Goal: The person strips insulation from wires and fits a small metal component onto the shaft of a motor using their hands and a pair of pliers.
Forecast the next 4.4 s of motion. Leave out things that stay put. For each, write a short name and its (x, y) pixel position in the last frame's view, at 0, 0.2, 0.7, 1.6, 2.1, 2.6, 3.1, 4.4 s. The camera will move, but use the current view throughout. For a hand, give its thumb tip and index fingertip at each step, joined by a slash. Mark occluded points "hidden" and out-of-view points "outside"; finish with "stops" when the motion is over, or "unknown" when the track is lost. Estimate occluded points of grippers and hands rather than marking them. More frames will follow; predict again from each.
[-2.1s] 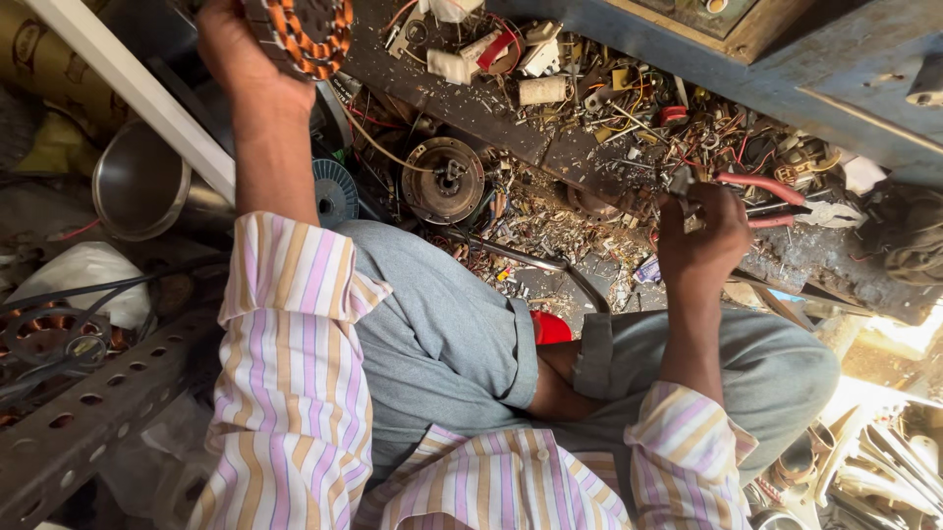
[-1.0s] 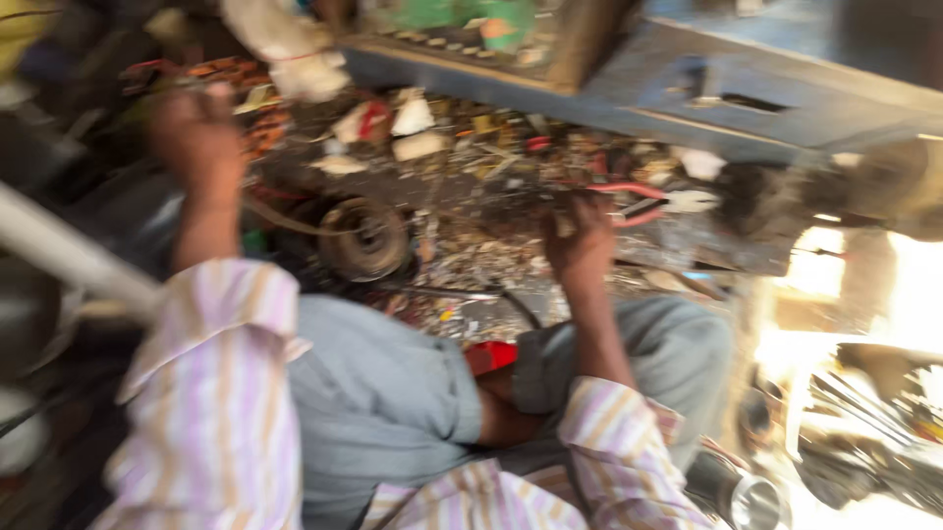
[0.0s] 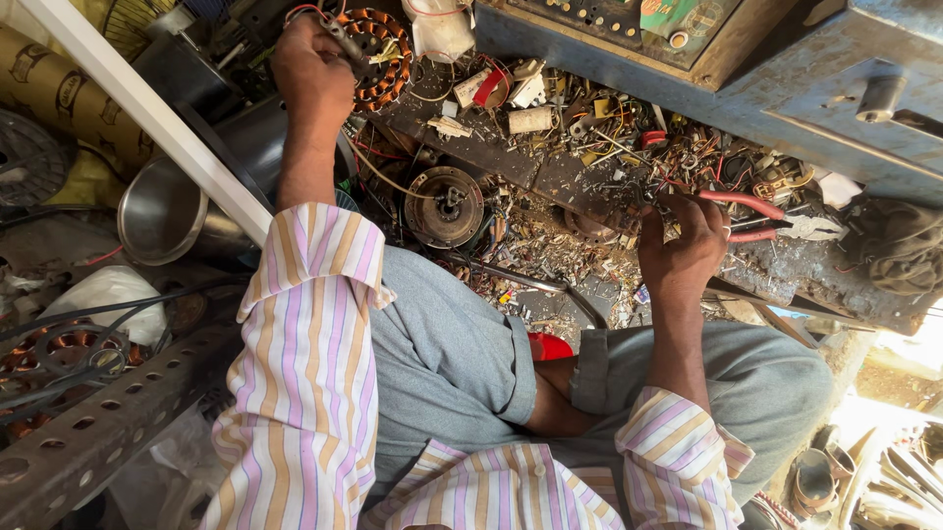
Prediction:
small curved metal clamp: (670, 230) (671, 229) (675, 229) (677, 215) (678, 208) (698, 214) (717, 217) hidden
left hand: (340, 54)/(341, 34) (316, 61)/(313, 31) (342, 70)/(312, 38) outside (354, 37)/outside (330, 407)/(319, 380) (131, 306)/(114, 295) (118, 334)/(85, 329)
right hand: (653, 214)/(664, 196) (654, 213)/(664, 196) (656, 211)/(667, 198) (663, 213)/(661, 202) (667, 210)/(666, 207) (684, 221)/(688, 208) (704, 220)/(702, 200) (685, 215)/(692, 201)

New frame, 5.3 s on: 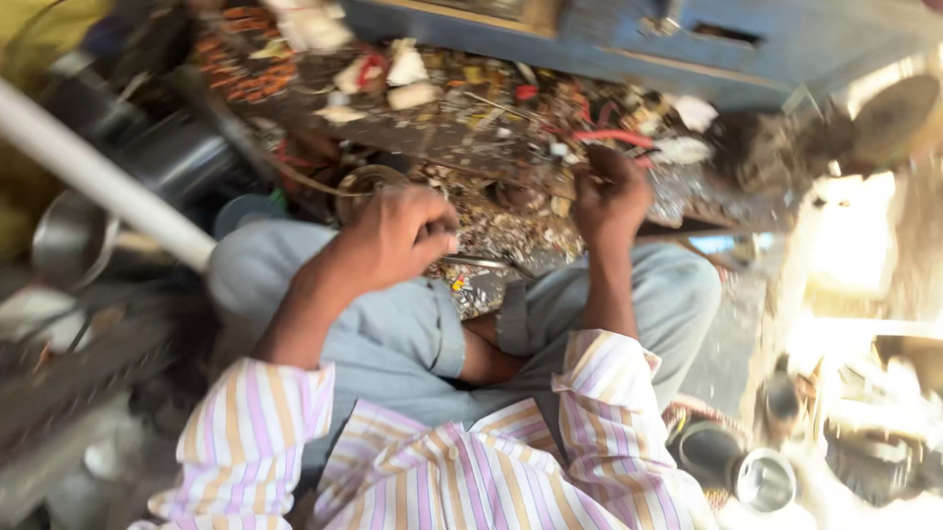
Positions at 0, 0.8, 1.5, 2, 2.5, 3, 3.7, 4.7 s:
small curved metal clamp: hidden (525, 123) (512, 129) (504, 133) (513, 135) (504, 128) (502, 135) (512, 135)
left hand: (452, 246)/(444, 230) (504, 139)/(518, 120) (506, 140)/(504, 134) (497, 133)/(495, 128) (502, 139)/(495, 133) (502, 129)/(496, 127) (499, 135)/(494, 127) (500, 148)/(500, 144)
right hand: (577, 167)/(588, 152) (528, 138)/(527, 128) (521, 146)/(521, 133) (534, 141)/(536, 132) (517, 148)/(513, 140) (526, 137)/(527, 120) (502, 158)/(510, 130) (517, 150)/(513, 144)

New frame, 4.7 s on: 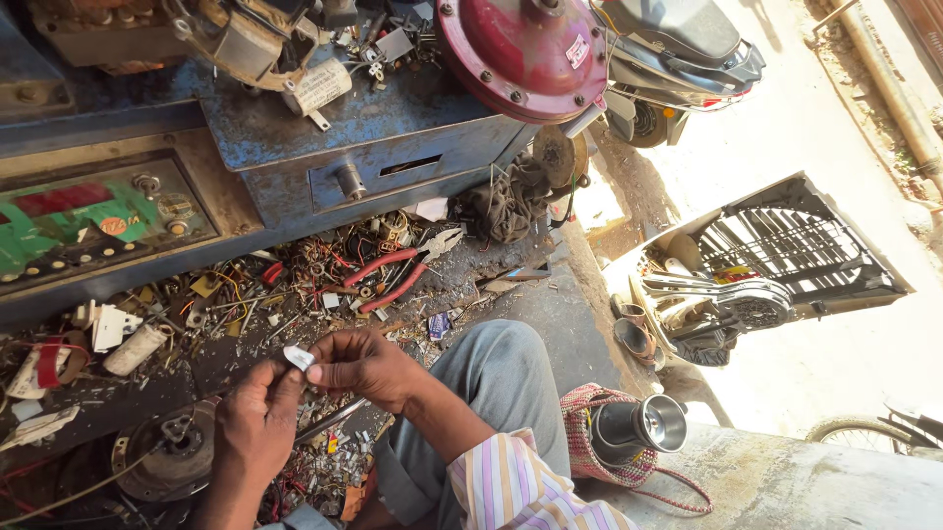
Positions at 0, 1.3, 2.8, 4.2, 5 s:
small curved metal clamp: (299, 358) (287, 345) (293, 351) (320, 371) (324, 367)
left hand: (297, 374)/(295, 367) (300, 369)/(287, 342) (270, 375)/(284, 357) (301, 378)/(298, 363) (268, 405)/(282, 389)
right hand: (314, 375)/(306, 367) (305, 360)/(296, 340) (306, 367)/(309, 359) (325, 367)/(327, 364) (336, 367)/(332, 363)

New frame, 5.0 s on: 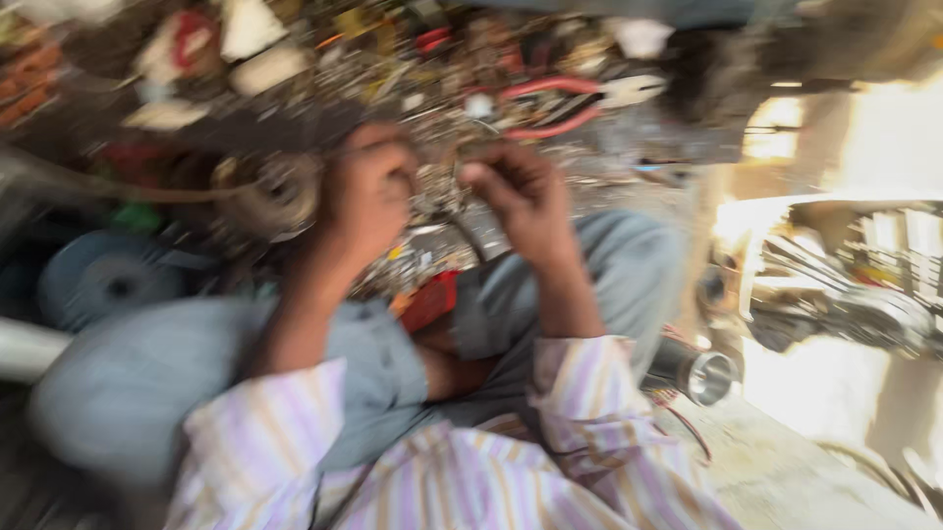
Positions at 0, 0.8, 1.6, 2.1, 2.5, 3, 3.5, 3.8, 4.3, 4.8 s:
small curved metal clamp: (458, 165) (475, 149) (470, 146) (470, 150) (471, 171) (468, 150) (471, 175) (472, 142) (468, 149) (458, 151)
left hand: (393, 177)/(415, 167) (394, 157)/(420, 127) (417, 164)/(450, 117) (408, 177)/(433, 149) (403, 169)/(428, 120) (414, 177)/(439, 154) (406, 167)/(431, 121) (406, 178)/(432, 148) (460, 169)/(462, 142) (448, 164)/(446, 151)

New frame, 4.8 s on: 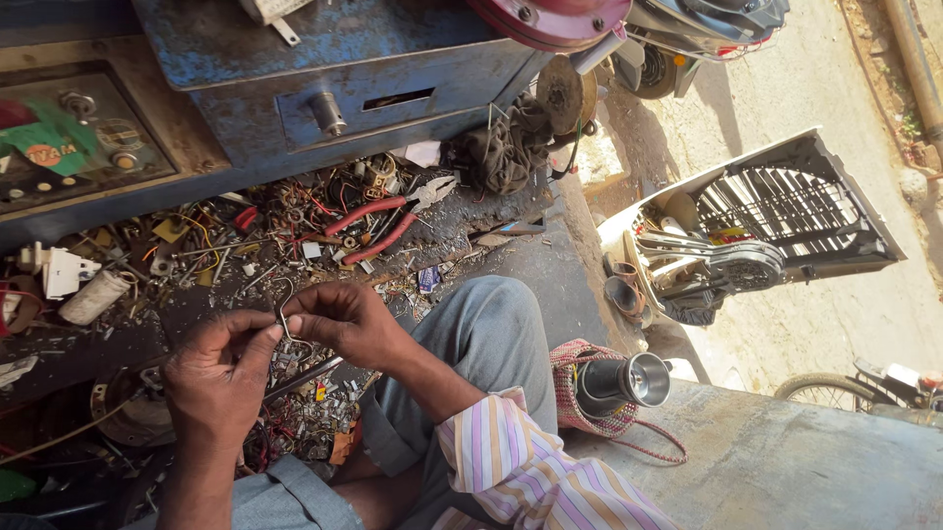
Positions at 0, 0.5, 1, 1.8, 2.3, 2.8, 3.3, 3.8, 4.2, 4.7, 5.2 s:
small curved metal clamp: (283, 312) (273, 322) (260, 316) (247, 312) (275, 309) (290, 321) (317, 346) (311, 345) (319, 330) (321, 329) (311, 328)
left hand: (277, 327)/(271, 317) (261, 336)/(269, 304) (268, 337)/(247, 319) (237, 342)/(228, 336) (255, 339)/(252, 323) (269, 361)/(233, 308) (250, 375)/(270, 311) (265, 345)/(268, 316) (256, 343)/(270, 311) (287, 351)/(282, 338) (298, 359)/(275, 340)
right hand: (293, 325)/(283, 317) (284, 325)/(284, 326) (273, 328)/(270, 323) (330, 327)/(338, 284) (267, 331)/(260, 340) (289, 328)/(292, 320) (319, 339)/(317, 336) (314, 336)/(316, 337) (313, 348)/(313, 343) (321, 344)/(320, 334) (326, 338)/(316, 329)

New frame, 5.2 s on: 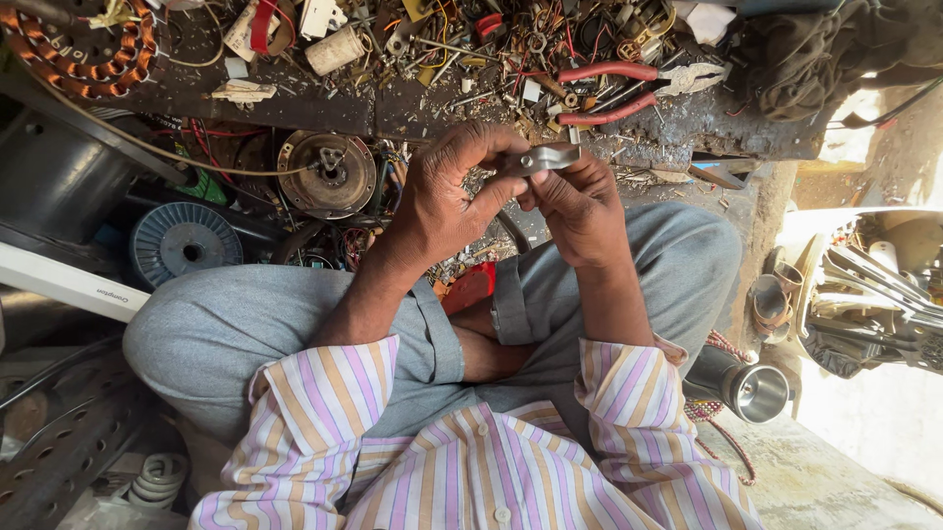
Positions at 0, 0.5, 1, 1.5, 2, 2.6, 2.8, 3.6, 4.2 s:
small curved metal clamp: (542, 158) (535, 154) (534, 155) (531, 147) (535, 160) (510, 149) (503, 140) (504, 122) (533, 110)
left hand: (522, 180)/(519, 148) (514, 175)/(514, 154) (515, 175)/(518, 138) (512, 169)/(514, 136) (507, 169)/(519, 150) (500, 157)/(506, 142) (503, 162)/(504, 148) (500, 154)/(489, 142) (549, 173)/(601, 149)
right hand: (539, 176)/(534, 163) (541, 171)/(531, 155) (533, 172)/(534, 153) (528, 173)/(535, 132) (542, 178)/(540, 142) (522, 164)/(518, 128) (510, 162)/(500, 134) (509, 158)/(507, 140) (491, 133)/(488, 127)

